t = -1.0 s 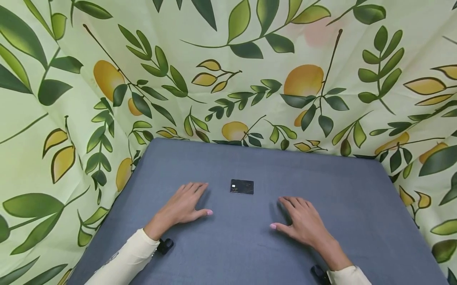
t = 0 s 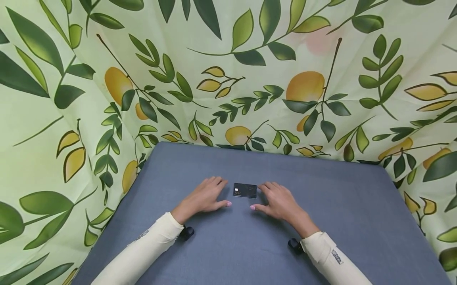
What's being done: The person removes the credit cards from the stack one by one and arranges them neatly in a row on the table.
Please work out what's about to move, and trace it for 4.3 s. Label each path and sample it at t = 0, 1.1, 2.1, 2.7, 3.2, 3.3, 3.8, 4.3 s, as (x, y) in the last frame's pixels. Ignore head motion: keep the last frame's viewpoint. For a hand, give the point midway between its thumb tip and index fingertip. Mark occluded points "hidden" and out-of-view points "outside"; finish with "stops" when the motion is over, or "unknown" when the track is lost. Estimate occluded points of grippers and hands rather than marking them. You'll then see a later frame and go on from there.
left hand: (231, 194) (241, 192) (242, 193) stops

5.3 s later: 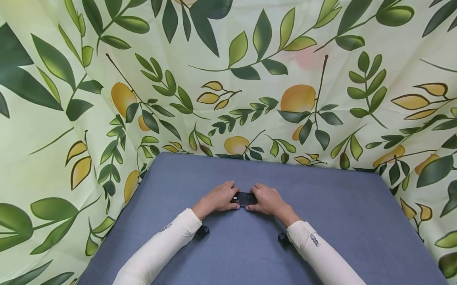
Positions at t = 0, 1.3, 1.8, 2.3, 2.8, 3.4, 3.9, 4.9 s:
black credit card: (245, 199) (240, 203) (237, 205) (236, 207) (234, 209) (232, 211) (230, 213) (225, 214)
left hand: (241, 202) (238, 206) (236, 208) (234, 210) (233, 212) (230, 214) (229, 215) (222, 216)
right hand: (251, 203) (246, 207) (245, 209) (244, 210) (243, 212) (242, 215) (240, 217) (234, 219)

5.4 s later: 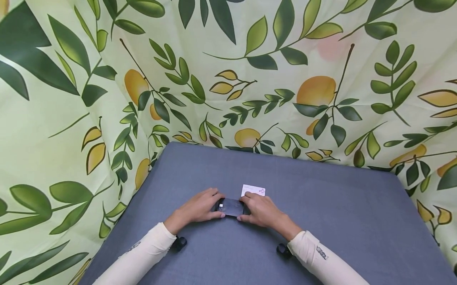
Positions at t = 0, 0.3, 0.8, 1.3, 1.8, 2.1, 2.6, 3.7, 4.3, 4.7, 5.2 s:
black credit card: (231, 207) (228, 207) (225, 207) (223, 208) (219, 208) (218, 208) (215, 207) stops
left hand: (226, 208) (223, 208) (219, 209) (217, 209) (215, 209) (213, 209) (210, 208) stops
right hand: (240, 212) (238, 211) (234, 212) (232, 212) (228, 212) (226, 212) (224, 211) stops

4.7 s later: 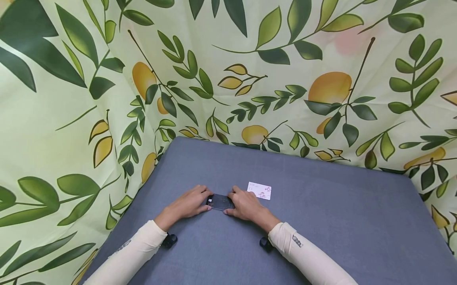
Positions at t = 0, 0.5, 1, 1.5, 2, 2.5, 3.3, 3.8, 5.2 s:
left hand: (213, 203) (214, 203) (213, 203) (214, 204) (216, 199) (224, 193) (238, 193) (242, 189) (258, 190)
right hand: (227, 207) (227, 207) (227, 207) (227, 206) (232, 201) (249, 194) (262, 196) (265, 196) (269, 195)

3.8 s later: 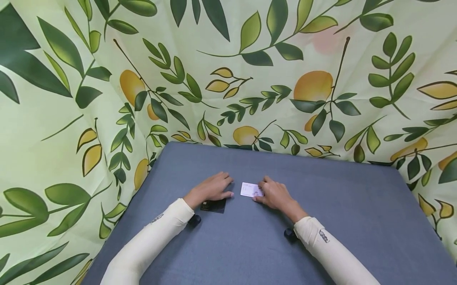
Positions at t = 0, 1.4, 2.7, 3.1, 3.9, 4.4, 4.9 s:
left hand: (235, 189) (251, 190) stops

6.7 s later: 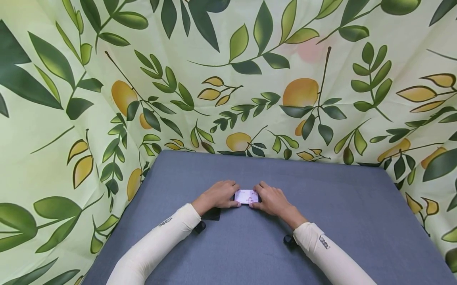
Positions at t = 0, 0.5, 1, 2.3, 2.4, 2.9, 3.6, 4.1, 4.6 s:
white and pink floral credit card: (246, 196) (246, 198) (246, 198) (245, 200) (244, 201) (244, 202) (243, 203) stops
left hand: (242, 199) (242, 199) (241, 200) (240, 203) (240, 203) (239, 204) (238, 205) stops
right hand: (254, 200) (254, 200) (254, 201) (253, 204) (253, 204) (252, 205) (251, 206) stops

